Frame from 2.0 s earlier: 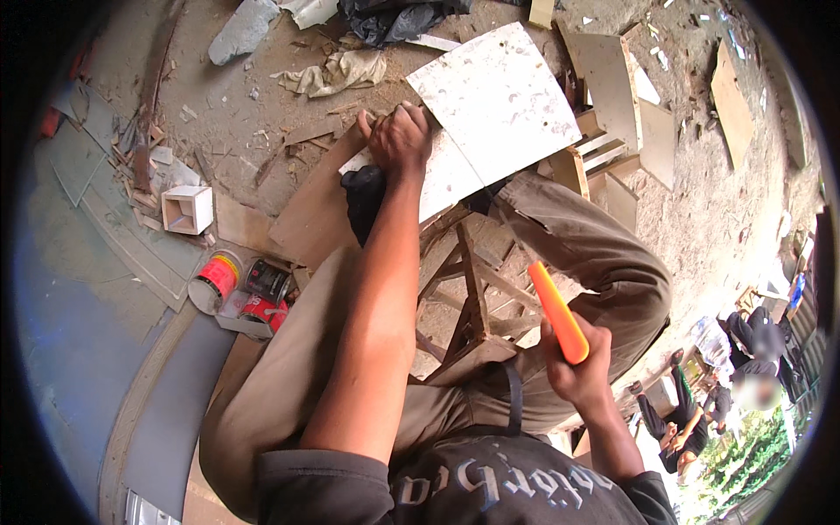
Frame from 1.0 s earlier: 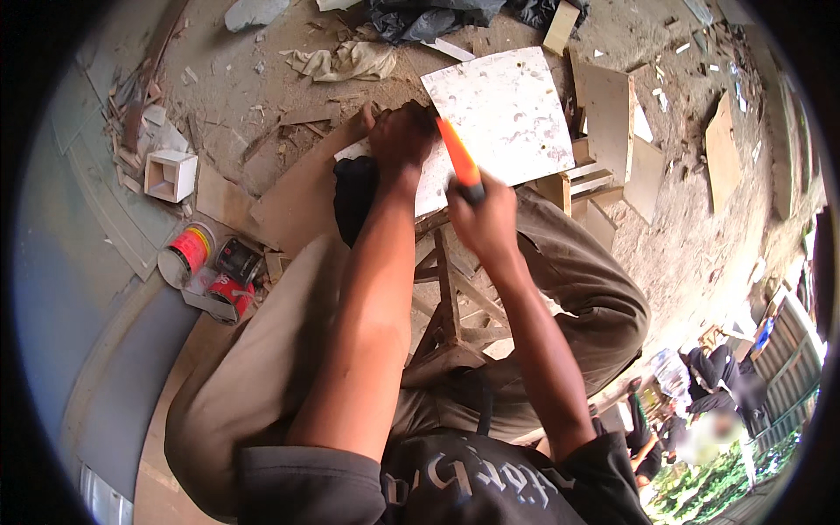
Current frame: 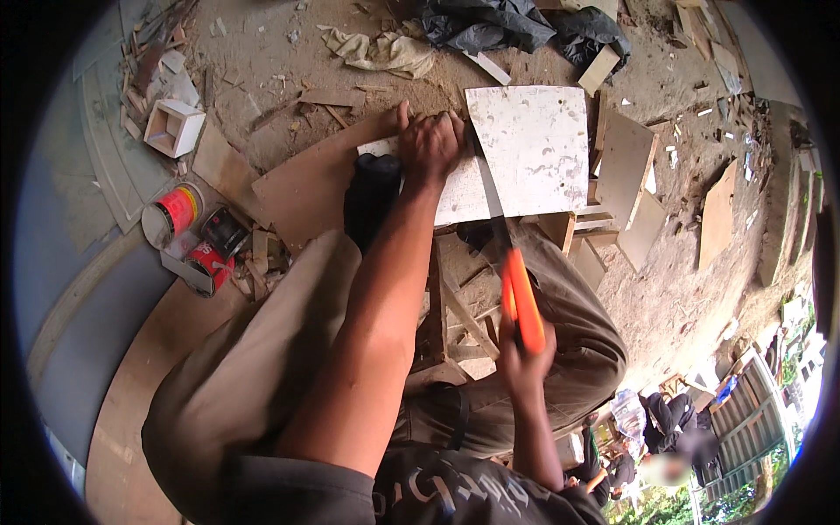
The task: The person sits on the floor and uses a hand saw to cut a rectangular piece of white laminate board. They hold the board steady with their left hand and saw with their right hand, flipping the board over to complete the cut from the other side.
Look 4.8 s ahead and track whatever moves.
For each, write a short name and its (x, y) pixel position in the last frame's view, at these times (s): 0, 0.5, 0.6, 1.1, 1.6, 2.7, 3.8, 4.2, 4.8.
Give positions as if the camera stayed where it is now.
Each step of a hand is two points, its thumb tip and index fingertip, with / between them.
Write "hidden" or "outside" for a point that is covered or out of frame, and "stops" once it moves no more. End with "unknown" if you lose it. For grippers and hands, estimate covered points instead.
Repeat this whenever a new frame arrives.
hand saw with orange handle: (512, 252) (510, 330) (524, 310) (511, 292) (483, 170) (493, 136) (519, 268) (491, 185) (494, 164)
stained white laminate board: (492, 157) (498, 160) (501, 161) (495, 163) (494, 155) (514, 155) (499, 159) (498, 157) (504, 153)
left hand: (451, 117)/(448, 127) (458, 120)/(452, 128) (461, 117)/(456, 127) (450, 121)/(445, 126) (448, 128)/(440, 128) (468, 124)/(458, 132) (457, 118)/(448, 125) (452, 117)/(445, 124) (458, 122)/(450, 125)
right hand: (505, 311)/(504, 314) (503, 379)/(505, 355) (512, 365)/(510, 364) (506, 364)/(506, 363) (478, 240)/(483, 231) (490, 194)/(491, 195) (509, 335)/(514, 355) (480, 253)/(484, 262) (485, 233)/(490, 239)

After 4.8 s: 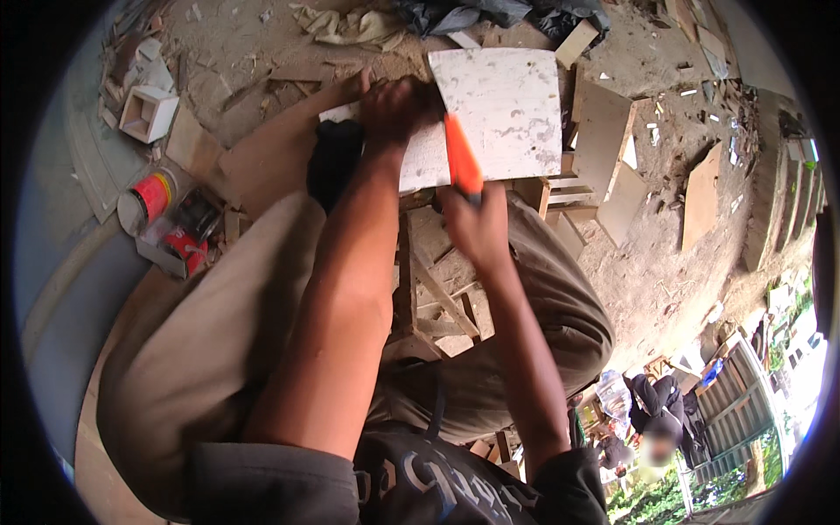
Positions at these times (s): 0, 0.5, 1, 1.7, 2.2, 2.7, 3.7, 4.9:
hand saw with orange handle: (451, 123) (449, 93) (479, 208) (462, 149) (456, 125) (578, 480) (580, 308) (504, 217)
stained white laminate board: (467, 118) (478, 121) (462, 125) (460, 123) (478, 146) (464, 139) (314, 254) (434, 114)
left hand: (418, 90)/(411, 93) (430, 96)/(420, 97) (415, 83)/(408, 94) (413, 87)/(405, 94) (439, 125)/(430, 115) (419, 104)/(393, 101) (142, 294)/(148, 163) (398, 70)/(376, 63)
right hand: (444, 193)/(451, 201) (444, 147)/(451, 166) (470, 278)/(475, 294) (460, 214)/(463, 228) (435, 174)/(438, 175) (488, 466)/(493, 460) (475, 318)/(479, 292) (489, 223)/(483, 219)

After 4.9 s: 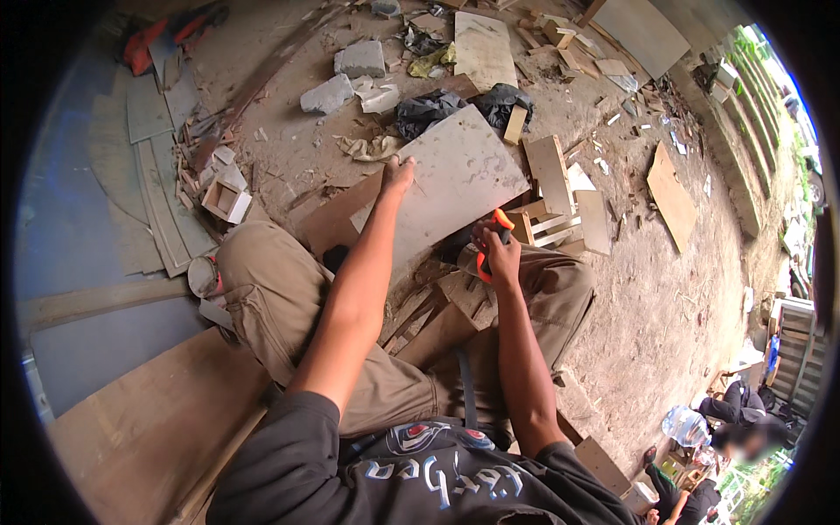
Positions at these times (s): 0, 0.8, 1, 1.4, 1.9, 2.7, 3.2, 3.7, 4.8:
hand saw with orange handle: (496, 220) (497, 252) (480, 252) (482, 257) (480, 264) (474, 253) (474, 213) (439, 168) (428, 159)
stained white laminate board: (440, 184) (444, 197) (446, 194) (452, 192) (436, 202) (443, 197) (443, 186) (442, 186) (457, 181)
left hand: (414, 156)/(399, 159) (429, 174)/(416, 153) (410, 192)/(397, 172) (406, 202)/(393, 183) (392, 204)/(383, 187) (420, 179)/(414, 178) (413, 182)/(408, 184) (414, 187)/(409, 186) (423, 182)/(415, 181)
right hand: (488, 227)/(484, 227) (498, 293)/(501, 294) (483, 296)/(489, 299) (483, 302)/(490, 304) (480, 311)/(486, 312) (476, 294)/(486, 301) (485, 248)/(501, 247) (446, 181)/(461, 192) (428, 172)/(438, 183)

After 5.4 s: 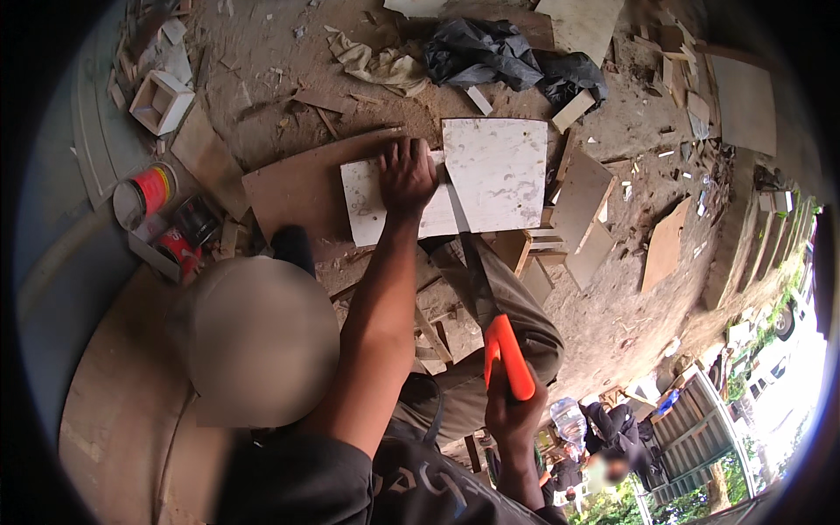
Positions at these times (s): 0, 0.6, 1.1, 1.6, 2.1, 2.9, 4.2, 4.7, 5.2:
hand saw with orange handle: (492, 316) (492, 312) (464, 196) (473, 210) (450, 228) (433, 213) hidden hidden hidden
left hand: (428, 154)/(420, 149) (429, 153)/(423, 147) (436, 159)/(425, 153) (439, 156)/(429, 147) (436, 156)/(424, 154) (398, 153)/(391, 117) unknown
right hand: (500, 364)/(501, 342) (498, 356)/(502, 338) (465, 224)/(467, 217) (474, 249)/(475, 237) (429, 260)/(432, 273) (418, 251)/(421, 270) unknown

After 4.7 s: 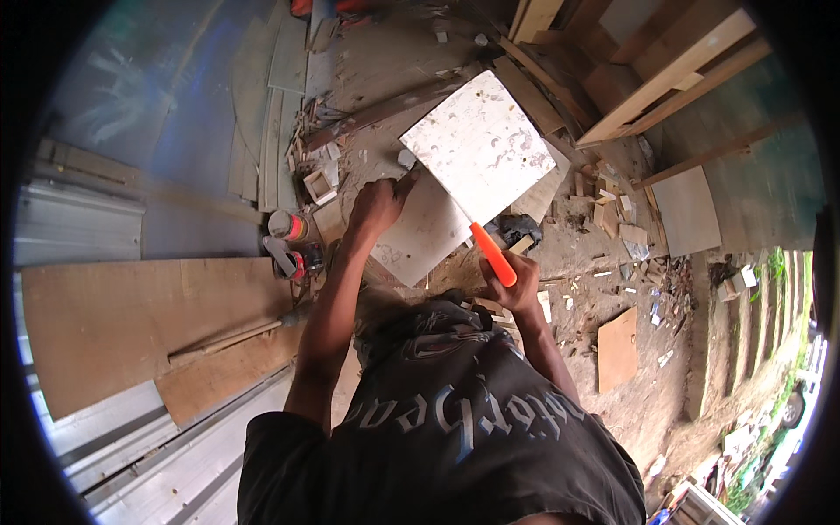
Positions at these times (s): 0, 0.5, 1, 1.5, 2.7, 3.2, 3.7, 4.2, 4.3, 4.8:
hand saw with orange handle: (474, 226) (471, 221) (444, 221) (510, 199) (490, 239) (480, 268) (475, 269) (449, 282) (444, 282) (437, 292)
stained white laminate board: (455, 181) (453, 189) (420, 217) (395, 173) (420, 205) (430, 262) (436, 265) stops
left hand: (417, 176)/(395, 199) (413, 180)/(396, 210) (399, 207)/(372, 220) (351, 191)/(354, 214) (391, 218)/(388, 243) (418, 251)/(406, 253) (418, 253)/(410, 249) (425, 244)/(421, 241) (423, 242)/(420, 237) (421, 245)/(411, 235)
right hand: (481, 263)/(493, 265) (482, 258)/(494, 261) (462, 264)/(466, 266) (491, 231)/(495, 237) (484, 258)/(483, 265) (471, 279)/(472, 281) (466, 283)/(464, 288) (441, 296)/(441, 303) (436, 297)/(438, 304) (426, 309)/(430, 317)

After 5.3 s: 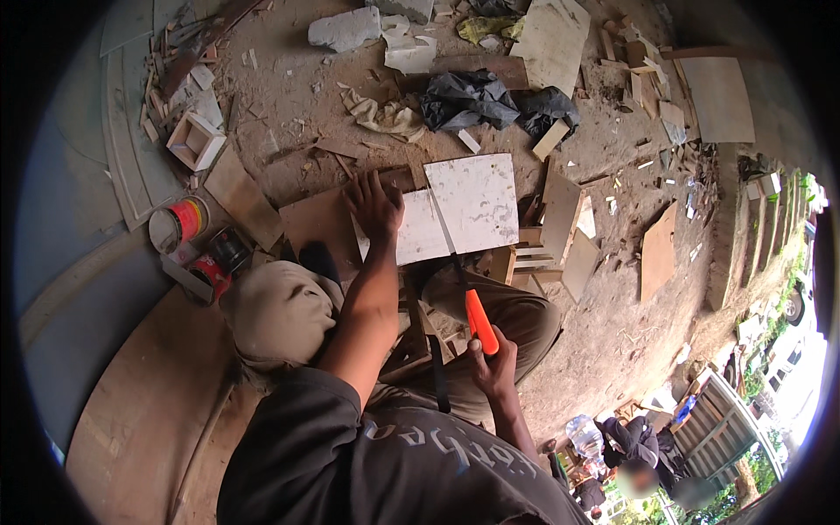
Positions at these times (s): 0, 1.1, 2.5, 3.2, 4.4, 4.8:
hand saw with orange handle: (469, 289) (462, 264) (431, 239) (485, 324) (444, 205) (469, 270)
right hand: (466, 337)/(477, 339) (466, 303)/(471, 301) (411, 275)/(418, 273) (485, 375)/(497, 370) (450, 246)/(458, 251) (479, 321)/(483, 328)

